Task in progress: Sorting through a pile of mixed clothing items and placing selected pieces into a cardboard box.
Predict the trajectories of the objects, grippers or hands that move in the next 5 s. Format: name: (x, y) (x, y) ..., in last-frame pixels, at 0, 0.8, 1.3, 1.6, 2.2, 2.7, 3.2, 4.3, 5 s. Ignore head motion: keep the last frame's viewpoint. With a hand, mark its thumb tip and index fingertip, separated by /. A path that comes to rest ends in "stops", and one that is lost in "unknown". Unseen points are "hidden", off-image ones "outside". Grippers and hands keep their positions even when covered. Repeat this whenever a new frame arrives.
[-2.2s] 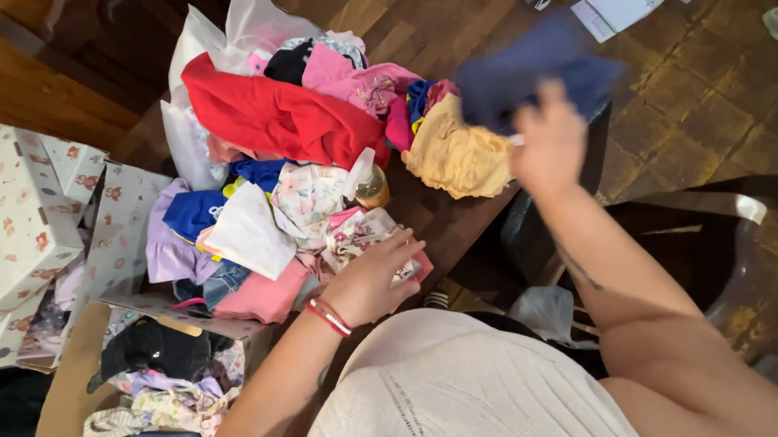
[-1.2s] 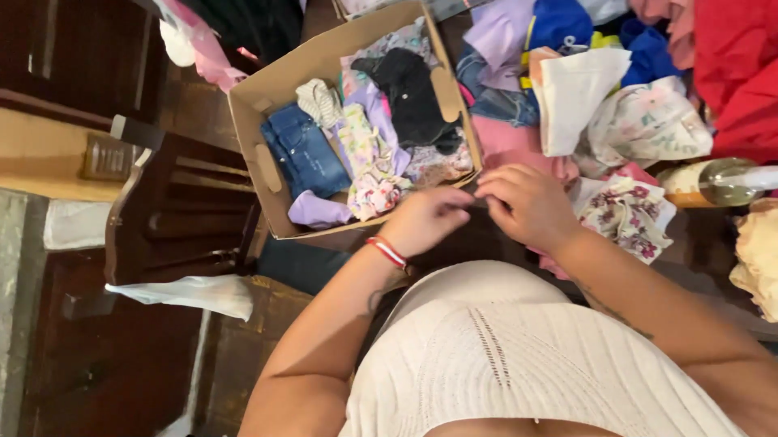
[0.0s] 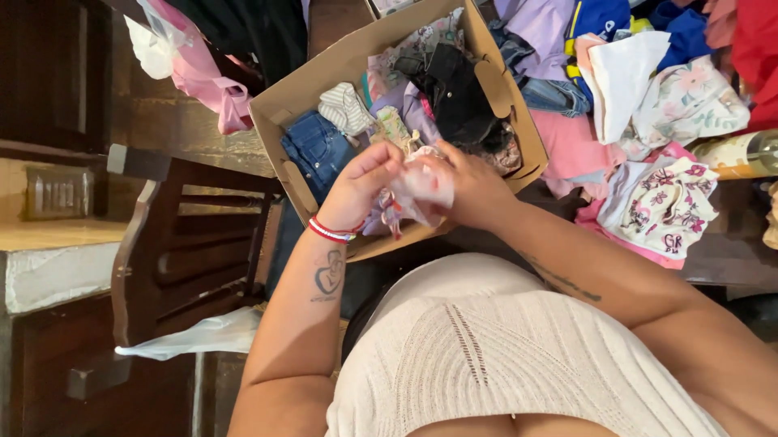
white and pink floral garment: (416, 188) (428, 154) (559, 195) (703, 188) (696, 200) (670, 195) (681, 201) stops
small lilac garment: (374, 225) (374, 225) (374, 225) (374, 225) (374, 225) (374, 225) (374, 225) (402, 160) (470, 164)
left hand: (396, 163)/(401, 165) (424, 181)/(424, 171) (541, 187)/(545, 180) (647, 179)/(644, 183) (620, 235)/(619, 233) (609, 210)/(603, 207) (472, 181)/(480, 172) (377, 177)/(378, 156) (475, 201)/(447, 133)
right hand: (432, 213)/(420, 157) (443, 194)/(457, 120) (565, 188)/(560, 181) (709, 202)/(708, 198) (712, 247)/(717, 217) (636, 210)/(646, 176) (568, 174)/(563, 165) (460, 191)/(458, 179) (498, 178)/(484, 168)

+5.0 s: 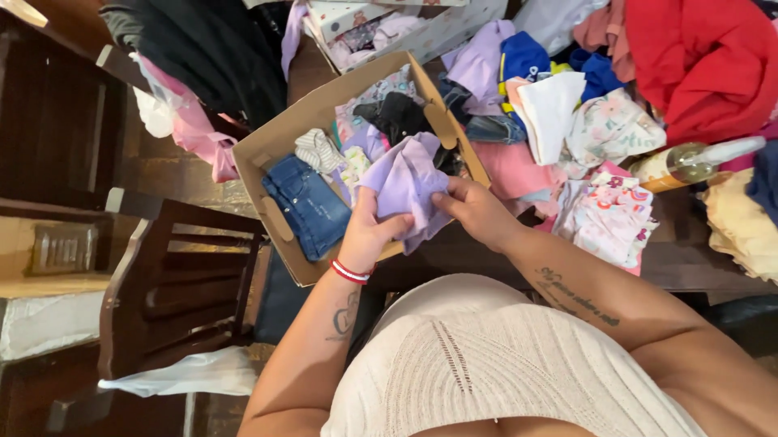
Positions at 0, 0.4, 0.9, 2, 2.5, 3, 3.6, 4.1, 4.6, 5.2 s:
small lilac garment: (407, 185) (452, 177) (632, 206) outside outside outside hidden hidden hidden outside
blue denim skirt: (306, 204) (306, 204) (306, 204) (306, 204) (306, 204) (306, 204) (306, 204) (303, 196) (322, 190) (520, 190)
left hand: (415, 216)/(388, 161) (434, 208)/(427, 190) (636, 277)/(664, 232) (753, 268)/(767, 262) (707, 246)/(713, 243) (667, 238)/(681, 238) (513, 230)/(519, 223) (327, 216)/(296, 223) (335, 187)/(331, 186) (530, 206)/(523, 196)
right hand: (433, 195)/(422, 188) (518, 171)/(512, 165) (632, 213)/(629, 185) outside outside (768, 176)/outside (546, 181)/(539, 170) (438, 201)/(436, 200) (433, 200)/(437, 200) (531, 179)/(534, 141)

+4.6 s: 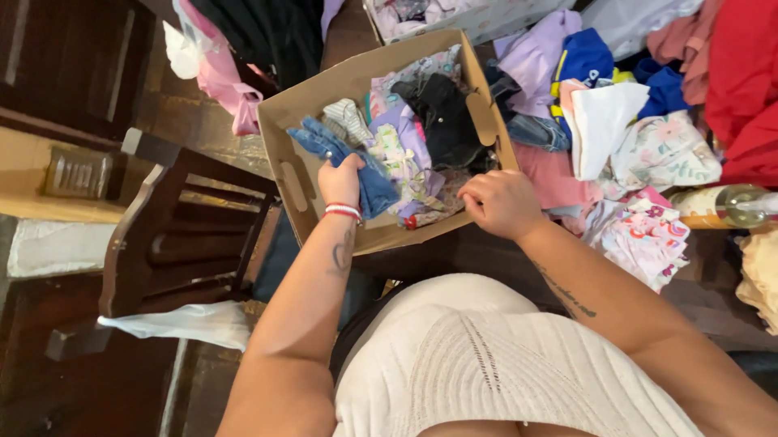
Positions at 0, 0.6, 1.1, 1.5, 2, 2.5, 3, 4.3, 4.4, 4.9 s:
blue denim skirt: (346, 164) (558, 204) (687, 229) outside outside outside stops
left hand: (362, 164)/(357, 162) (569, 225)/(563, 213) (725, 221)/(748, 188) outside (777, 291)/outside (652, 256)/(675, 249) (427, 156)/(413, 140) (446, 131)/(400, 105) (444, 129)/(400, 101) (440, 132)/(415, 112)
right hand: (463, 197)/(466, 198) (579, 200)/(589, 156) outside outside outside (775, 217)/(758, 197) (479, 221)/(477, 186) (467, 216)/(471, 184) stops

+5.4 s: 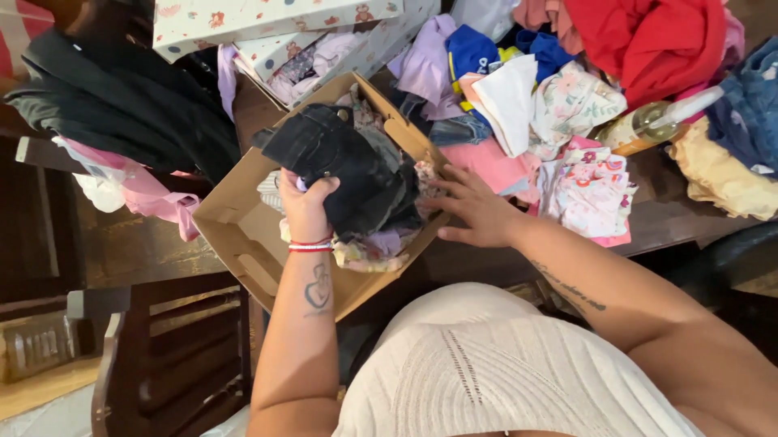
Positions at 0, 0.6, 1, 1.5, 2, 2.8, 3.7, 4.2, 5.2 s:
black denim shorts: (344, 164) (508, 45) outside outside outside outside outside (685, 103) (772, 61)
bunch of lilac and yellow floral clothes: (371, 249) (516, 191) (631, 141) (714, 151) outside (680, 187) (759, 184) (707, 178) (714, 178)
open brown cardboard box: (326, 200) (308, 193) stops
left hand: (338, 183)/(314, 158) (478, 86)/(460, 57) outside outside outside outside outside (691, 117)/(677, 137) (653, 178)/(645, 177)
right hand: (435, 234)/(422, 204) (497, 249)/(487, 207) (628, 167)/(604, 170) (748, 133)/(756, 111) outside outside outside outside (765, 89)/outside

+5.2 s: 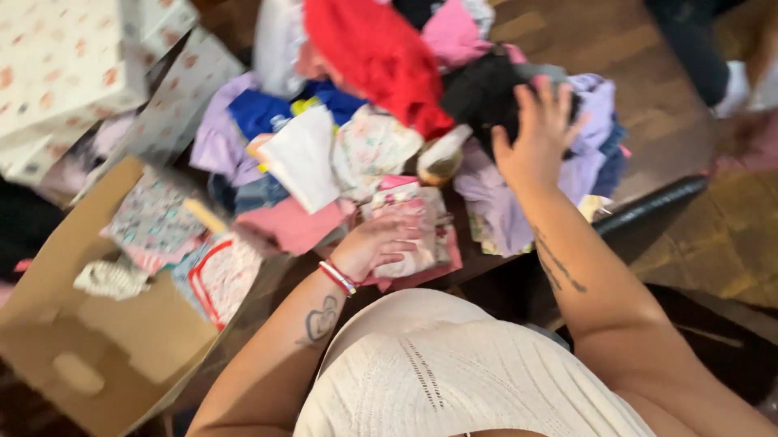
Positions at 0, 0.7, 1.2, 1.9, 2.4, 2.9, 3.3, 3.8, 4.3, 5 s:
black denim shorts: (501, 100) (479, 125) stops
clothes stack with red-trimmed floral piece: (222, 277) (228, 278) (242, 271) (240, 214) (624, 113) (541, 98) (550, 98) stops
white striped garment: (112, 279) (112, 279) (112, 279) (112, 279) (112, 279) (112, 279) (112, 279) (112, 279) (112, 279) (129, 271)
open brown cardboard box: (128, 297) (140, 287) (143, 281) (128, 284) (128, 284) (128, 284) (128, 284) (140, 286) (143, 280) (136, 281)
left hand: (409, 231)/(417, 225) (198, 290)/(198, 280) (219, 279)/(207, 262) (233, 302)/(215, 246) (379, 279)/(396, 245) (390, 268)/(402, 231) (299, 295)/(290, 258) (182, 380)/(173, 392) (170, 358)/(167, 374) (118, 286)/(100, 272)
right hand: (497, 129)/(517, 92) (245, 311)/(218, 275) (247, 309)/(219, 266) (234, 278)/(259, 210) (579, 140)/(670, 118) (487, 152)/(509, 90) (320, 243)/(300, 220) (221, 326)/(241, 307) (218, 307)/(231, 295) (222, 310)/(225, 301)

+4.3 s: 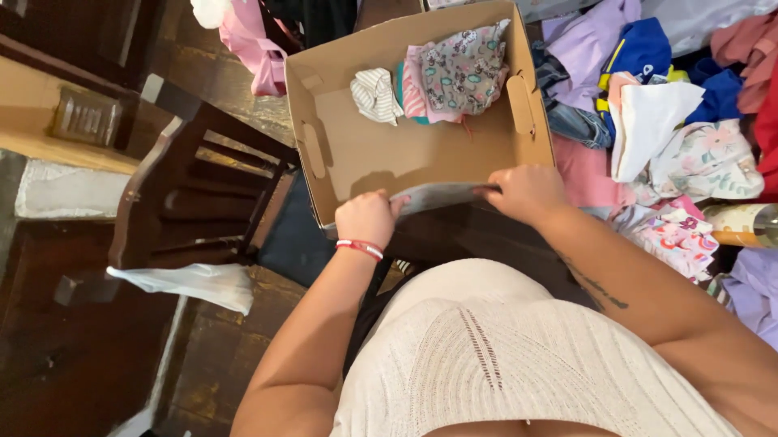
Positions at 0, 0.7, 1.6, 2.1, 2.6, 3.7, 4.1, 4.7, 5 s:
white striped garment: (376, 96) (388, 95) (366, 74) (363, 129) stops
clothes stack with grey patterned piece: (456, 75) (456, 75) (456, 75) (463, 67) (462, 77) (721, 214) outside outside outside
open brown cardboard box: (419, 115) (424, 117) (429, 120) (424, 115) (420, 115) (395, 112) stops
left hand: (405, 200)/(385, 208) (379, 101)/(376, 79) (348, 92)/(363, 68) (446, 77)/(415, 80) (449, 85)/(434, 74) (725, 276)/(764, 272) outside outside outside
right hand: (487, 193)/(493, 190) (488, 199)/(487, 192) (477, 195)/(487, 183) (483, 194)/(489, 186) (477, 191)/(493, 180) (736, 236)/(711, 218) outside outside outside

